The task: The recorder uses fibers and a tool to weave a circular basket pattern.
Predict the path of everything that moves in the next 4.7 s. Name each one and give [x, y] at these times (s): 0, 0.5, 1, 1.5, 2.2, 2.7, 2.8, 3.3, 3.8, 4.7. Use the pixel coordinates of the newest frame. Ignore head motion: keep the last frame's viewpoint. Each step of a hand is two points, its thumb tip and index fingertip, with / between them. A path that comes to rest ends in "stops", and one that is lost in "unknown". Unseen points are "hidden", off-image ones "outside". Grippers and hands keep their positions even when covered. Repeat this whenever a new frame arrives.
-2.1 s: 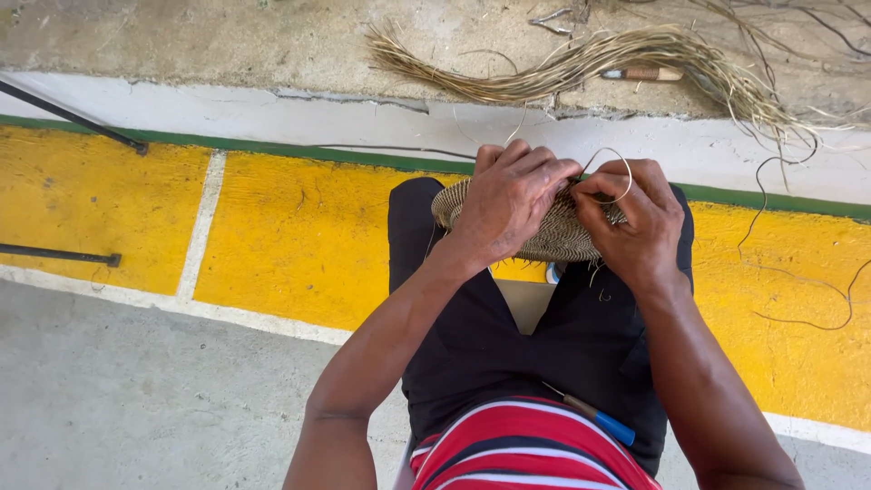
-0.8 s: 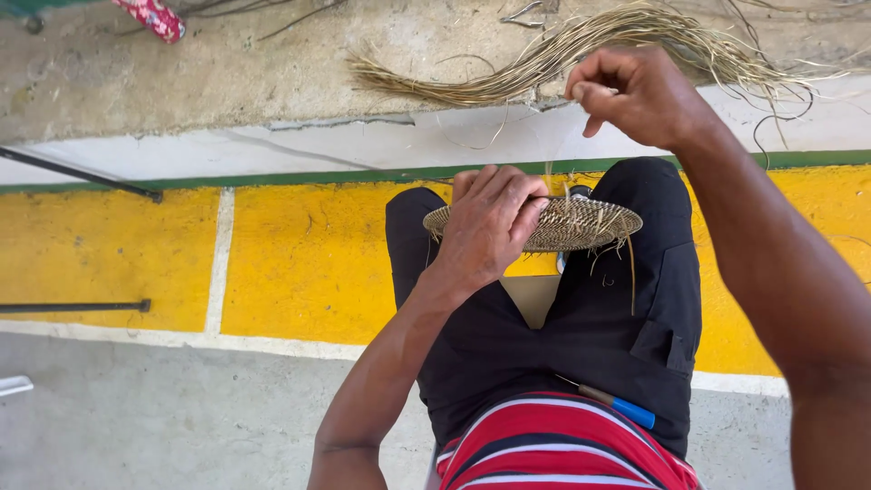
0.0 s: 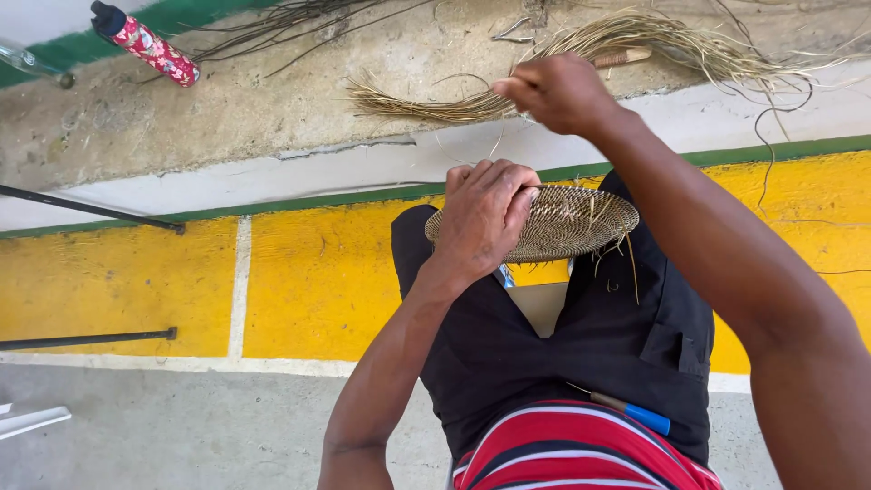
round woven basket: [533, 223] [530, 242] [530, 259] [530, 254] [524, 246] [522, 219] [519, 217] [516, 214] stops
thin pale weaving strand: [528, 147] [581, 164] [581, 164] [581, 164] [581, 164] [528, 174] [529, 171] [515, 151] [549, 165] [543, 152]
left hand: [531, 192]/[531, 182] [522, 240]/[513, 228] [527, 229]/[503, 220] [543, 276]/[504, 264] [541, 254]/[541, 237] [533, 176]/[537, 174] [529, 173]/[538, 169] [523, 175]/[553, 161] [527, 179]/[556, 159] [534, 175]/[539, 172]
right hand: [505, 76]/[531, 103] [568, 241]/[562, 222] [583, 265]/[579, 253] [587, 274]/[577, 257] [589, 258]/[577, 221] [552, 144]/[548, 150] [555, 150]/[549, 155] [636, 158]/[649, 144] [557, 185]/[567, 180] [556, 181]/[565, 177]

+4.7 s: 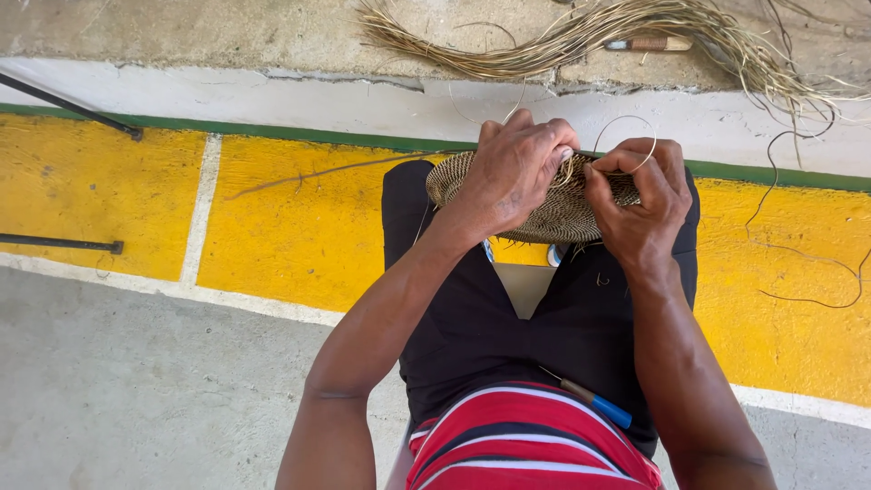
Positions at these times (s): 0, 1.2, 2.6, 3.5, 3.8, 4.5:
thin pale weaving strand: [637, 121] [632, 153] [616, 135] [623, 106] [714, 67] [644, 121]
left hand: [568, 157]/[573, 155] [562, 185]/[563, 173] [572, 177]/[571, 168] [574, 146]/[578, 143] [559, 144]/[592, 128] [552, 151]/[590, 134]
right hand: [589, 168]/[601, 166] [582, 201]/[591, 188] [610, 120]/[603, 120] [605, 5]/[595, 21] [714, 103]/[691, 109] [585, 167]/[597, 161]

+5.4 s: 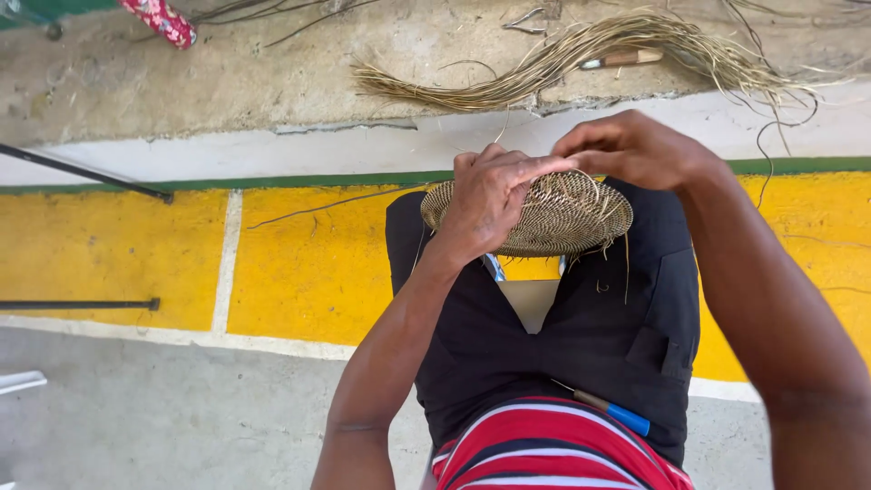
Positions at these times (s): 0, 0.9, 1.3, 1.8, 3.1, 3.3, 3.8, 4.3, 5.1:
thin pale weaving strand: [593, 185] [552, 137] [560, 128] [581, 129] [552, 138] [545, 131] [543, 140] [560, 135] [562, 153]
left hand: [526, 182]/[566, 164] [534, 160]/[543, 156] [531, 163]/[545, 156] [532, 166]/[554, 152] [539, 173]/[563, 164] [535, 169]/[553, 157] [531, 164]/[541, 155] [531, 168]/[549, 153] [534, 166]/[550, 151]
right hand: [573, 160]/[562, 156] [543, 105]/[569, 128] [577, 79]/[582, 110] [570, 174]/[581, 153] [558, 116]/[553, 119] [574, 87]/[562, 81] [546, 97]/[561, 114] [585, 173]/[584, 158] [546, 177]/[552, 166]

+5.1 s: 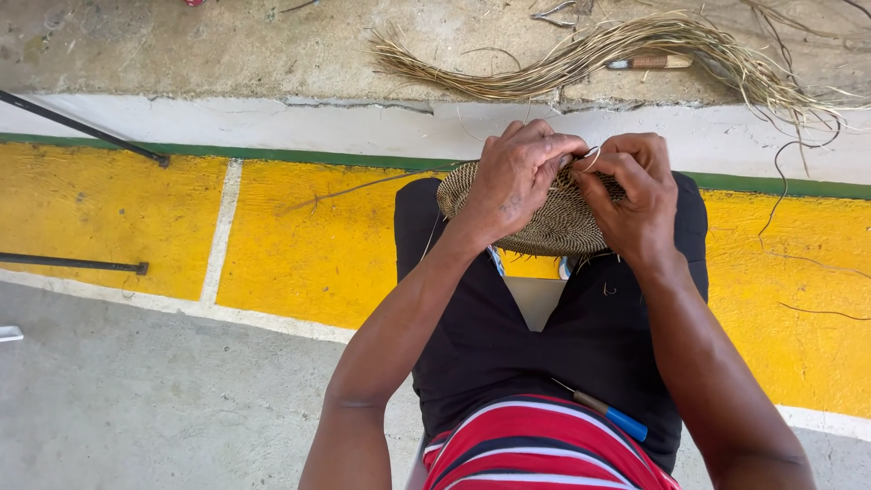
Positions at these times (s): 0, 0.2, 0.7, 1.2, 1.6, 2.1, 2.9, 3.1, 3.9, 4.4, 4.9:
round woven basket: [544, 206] [550, 205] [556, 204] [557, 209] [551, 206] [545, 207] [544, 207] [546, 207] [550, 245] [551, 249] [560, 252]
thin pale weaving strand: [596, 151] [593, 161] [579, 129] [585, 147] [596, 148] [592, 146] [595, 150] [592, 149] [587, 254] [599, 235] [586, 264]
left hand: [566, 162]/[583, 149] [568, 168]/[587, 155] [565, 162]/[583, 154] [561, 165]/[571, 164] [555, 165]/[578, 150] [551, 167]/[578, 149] [550, 167]/[581, 148] [548, 168]/[579, 147] [554, 257]/[549, 236] [554, 270]/[547, 251] [551, 268]/[532, 255]
right hand: [576, 174]/[585, 164] [607, 160]/[600, 157] [604, 100]/[590, 95] [593, 103]/[619, 138] [627, 156]/[618, 156] [587, 170]/[601, 162] [585, 171]/[600, 168] [581, 171]/[594, 169] [582, 250]/[563, 244] [596, 275]/[592, 254] [595, 298]/[586, 281]

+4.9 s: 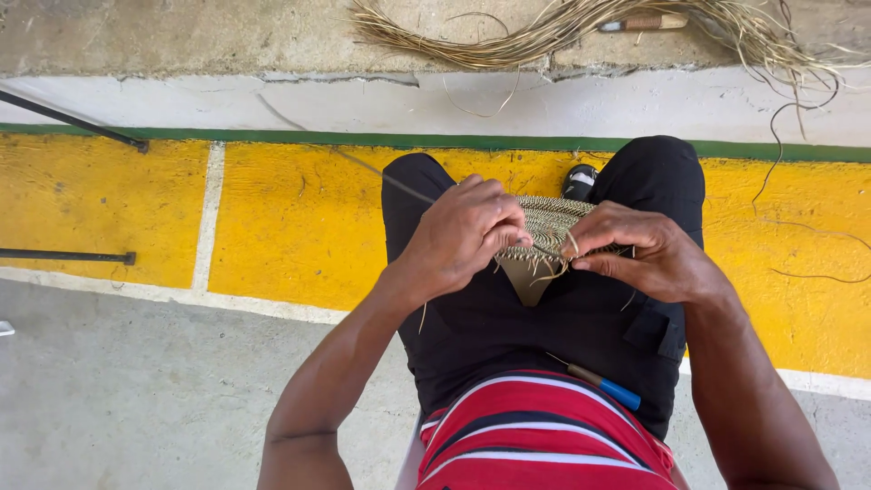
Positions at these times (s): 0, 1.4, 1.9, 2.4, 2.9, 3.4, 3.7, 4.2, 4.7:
round woven basket: [542, 229] [527, 219] [523, 207] [523, 194] [523, 191] [523, 189] stops
thin pale weaving strand: [569, 240] [563, 196] [563, 196] [577, 100] [587, 153] [586, 131] [584, 131] [575, 140] [580, 91]
left hand: [532, 246]/[513, 233] [544, 232]/[515, 225] [543, 193]/[547, 182] [541, 155]/[545, 149] [542, 144]/[573, 127] [542, 144]/[570, 128] [543, 145]/[571, 126] stops
right hand: [579, 274]/[570, 258] [572, 235]/[567, 217] [586, 201]/[580, 180] [572, 96]/[576, 124] [634, 156]/[616, 154] [583, 153]/[600, 150] [575, 154]/[596, 156] [574, 152]/[582, 147] [594, 58]/[588, 65]

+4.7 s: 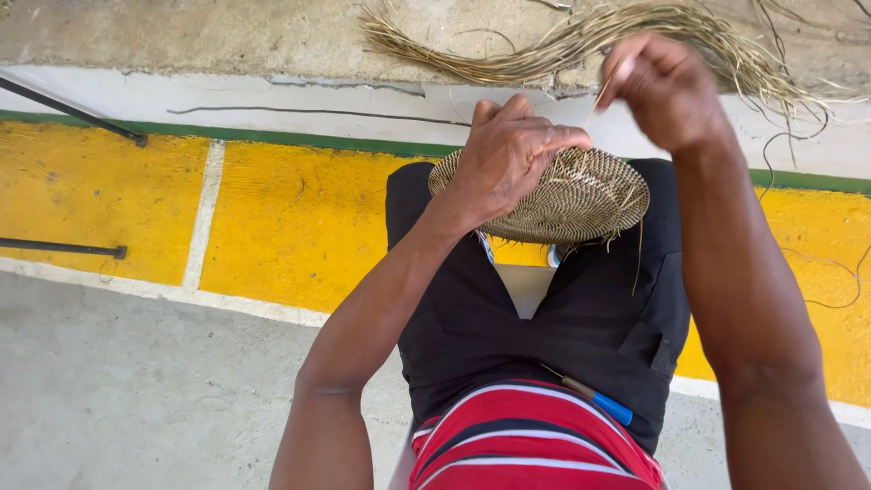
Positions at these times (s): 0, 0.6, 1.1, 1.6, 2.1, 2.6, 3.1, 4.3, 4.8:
round woven basket: [540, 193] [540, 191] [535, 193] [534, 195] [534, 194] [534, 196] [537, 196] [547, 196] [545, 217]
thin pale weaving strand: [593, 109] [573, 125] [572, 170] [583, 158] [578, 163] [573, 167] [568, 171] [566, 151] [572, 170]
left hand: [561, 155]/[590, 143] [559, 148]/[570, 139] [550, 155]/[573, 137] [552, 153]/[575, 143] [553, 156]/[570, 141] [555, 152]/[572, 137] [552, 161]/[575, 147] [557, 174]/[558, 163] [545, 215]/[537, 196]
right hand: [607, 81]/[601, 88] [577, 90]/[613, 119] [601, 167]/[578, 155] [592, 176]/[600, 160] [579, 162]/[591, 153] [573, 157]/[587, 149] [576, 164]/[585, 153] [558, 121]/[573, 127] [578, 227]/[576, 197]

